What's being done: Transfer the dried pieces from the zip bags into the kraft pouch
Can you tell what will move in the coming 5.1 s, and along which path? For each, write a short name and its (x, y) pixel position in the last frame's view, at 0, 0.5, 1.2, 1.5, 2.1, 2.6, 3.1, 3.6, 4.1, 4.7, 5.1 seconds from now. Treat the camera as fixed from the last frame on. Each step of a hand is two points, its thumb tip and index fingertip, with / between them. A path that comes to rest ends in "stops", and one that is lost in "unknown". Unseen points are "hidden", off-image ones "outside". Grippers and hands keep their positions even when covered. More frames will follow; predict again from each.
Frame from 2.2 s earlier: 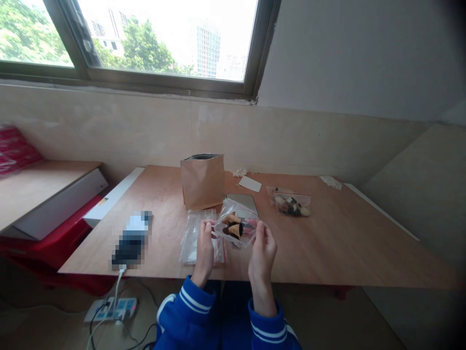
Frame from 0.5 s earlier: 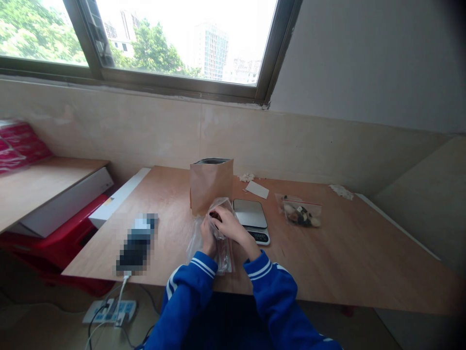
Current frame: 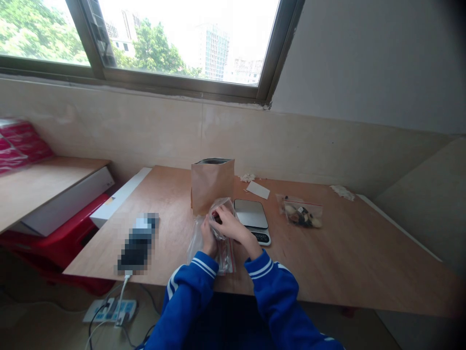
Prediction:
reddish-brown dried pieces: hidden hidden hidden hidden hidden hidden (223, 217) (228, 212) (217, 153) (201, 160) hidden
right hand: (212, 219)/(209, 216) (215, 212)/(209, 212) (214, 210)/(212, 212) (217, 209)/(218, 211) (220, 205)/(221, 211) (219, 214)/(222, 211) (217, 217)/(215, 215) (220, 212)/(217, 211) (212, 151)/(207, 150) (200, 162)/(194, 157) (207, 161)/(204, 161)

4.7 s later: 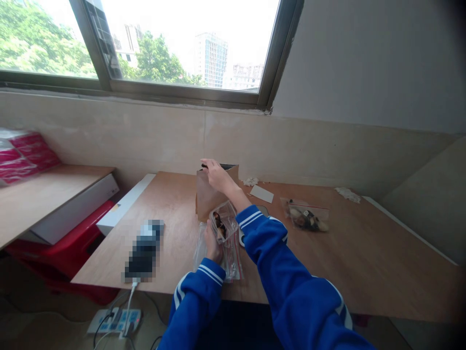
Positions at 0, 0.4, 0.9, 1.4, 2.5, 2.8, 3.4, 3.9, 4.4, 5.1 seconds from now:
curled brown dried pieces: (220, 225) (220, 224) (220, 225) (218, 222) (222, 217) (223, 212) (230, 180) (220, 163) (221, 164) (226, 168)
right hand: (205, 168)/(198, 163) (211, 167)/(208, 166) (215, 169)/(211, 170) (221, 232)/(218, 221) (219, 221)/(215, 220) (222, 214)/(216, 213) (231, 178)/(230, 176) (220, 164)/(216, 161) (222, 164)/(220, 155) (221, 167)/(224, 162)

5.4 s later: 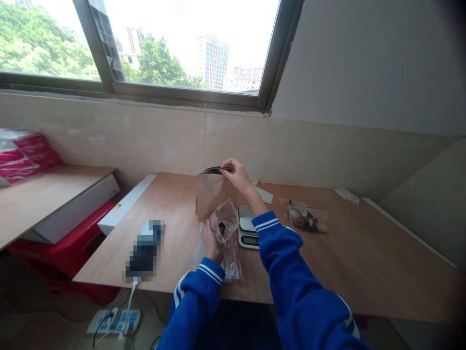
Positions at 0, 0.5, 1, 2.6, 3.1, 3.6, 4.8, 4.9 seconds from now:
dark dried pieces: (222, 228) (222, 228) (221, 226) hidden (231, 221) (230, 223) (228, 236) (228, 235)
right hand: (220, 169)/(223, 168) (225, 172)/(220, 169) (228, 215)/(219, 218) unknown

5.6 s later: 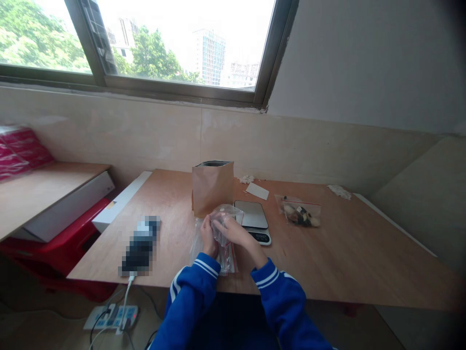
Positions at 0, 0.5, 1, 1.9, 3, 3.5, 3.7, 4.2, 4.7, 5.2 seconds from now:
clear zip bag of brown dried pieces: (224, 223) (225, 222) (222, 221) (220, 220) (217, 221) (216, 222) (218, 222) (244, 233) (248, 244) (227, 247)
dark dried pieces: (221, 223) (221, 224) (230, 203) (218, 162) hidden hidden hidden hidden hidden hidden
left hand: (209, 215)/(214, 214) (211, 217)/(215, 215) (214, 214)/(218, 214) (213, 214)/(217, 215) (210, 213)/(217, 215) (209, 212)/(216, 220) (213, 212)/(218, 222) (230, 224)/(232, 230) (236, 220)/(240, 228) (218, 212)/(219, 218)
right hand: (214, 221)/(209, 219) (211, 227)/(208, 221) (222, 204)/(223, 207) (211, 162)/(209, 160) (216, 162)/(216, 167) (240, 163)/(235, 165) (236, 200)/(232, 198) (242, 238)/(244, 230) (259, 238)/(254, 242) (240, 241)/(234, 242)

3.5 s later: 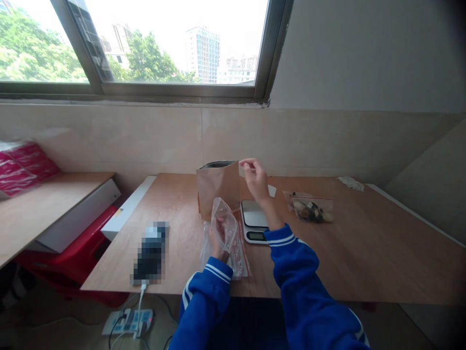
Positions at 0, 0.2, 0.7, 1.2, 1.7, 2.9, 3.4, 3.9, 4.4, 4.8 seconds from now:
clear zip bag of brown dried pieces: (224, 225) (227, 225) (260, 237) (270, 253) (246, 257) (227, 251) stops
left hand: (217, 215)/(225, 223) (221, 214)/(226, 224) (239, 227)/(242, 232) (245, 222)/(250, 230) (226, 215)/(228, 221) (237, 240)/(230, 227) (234, 239)/(231, 228) (233, 239)/(231, 227) (233, 239)/(231, 228) (228, 237)/(233, 234)
right hand: (246, 163)/(240, 165) (244, 202)/(239, 199) (253, 241)/(254, 232) (271, 240)/(265, 244) (251, 244)/(244, 245) (285, 244)/(284, 253) (289, 244)/(288, 239) (293, 248)/(296, 243) (298, 243)/(295, 239) (297, 220)/(302, 213)

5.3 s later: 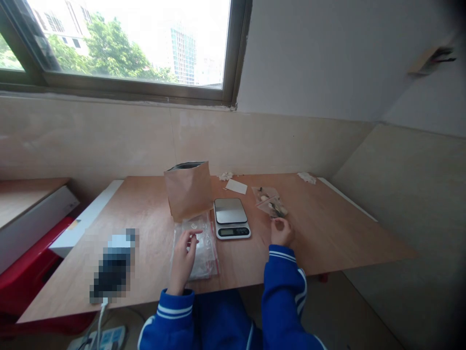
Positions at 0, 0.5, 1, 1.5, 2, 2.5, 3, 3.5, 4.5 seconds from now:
clear zip bag of pale and dark dried pieces: (272, 207) (245, 231) (214, 231) (210, 235) (215, 241) (213, 245) (214, 248) (213, 249) (220, 241)
left hand: (196, 236)/(201, 234) (229, 236)/(222, 222) (216, 224)/(216, 232) (215, 229)/(217, 236) (216, 233)/(214, 244) (212, 234)/(213, 247) (211, 234)/(213, 245) (210, 234)/(211, 247) (201, 237)/(198, 252)
right hand: (275, 219)/(275, 220) (262, 213)/(262, 215) (221, 228)/(219, 226) (218, 232)/(211, 234) (216, 239)/(213, 242) (214, 236)/(214, 239) (213, 237)/(210, 236) (211, 237)/(210, 239) (240, 228)/(242, 231)

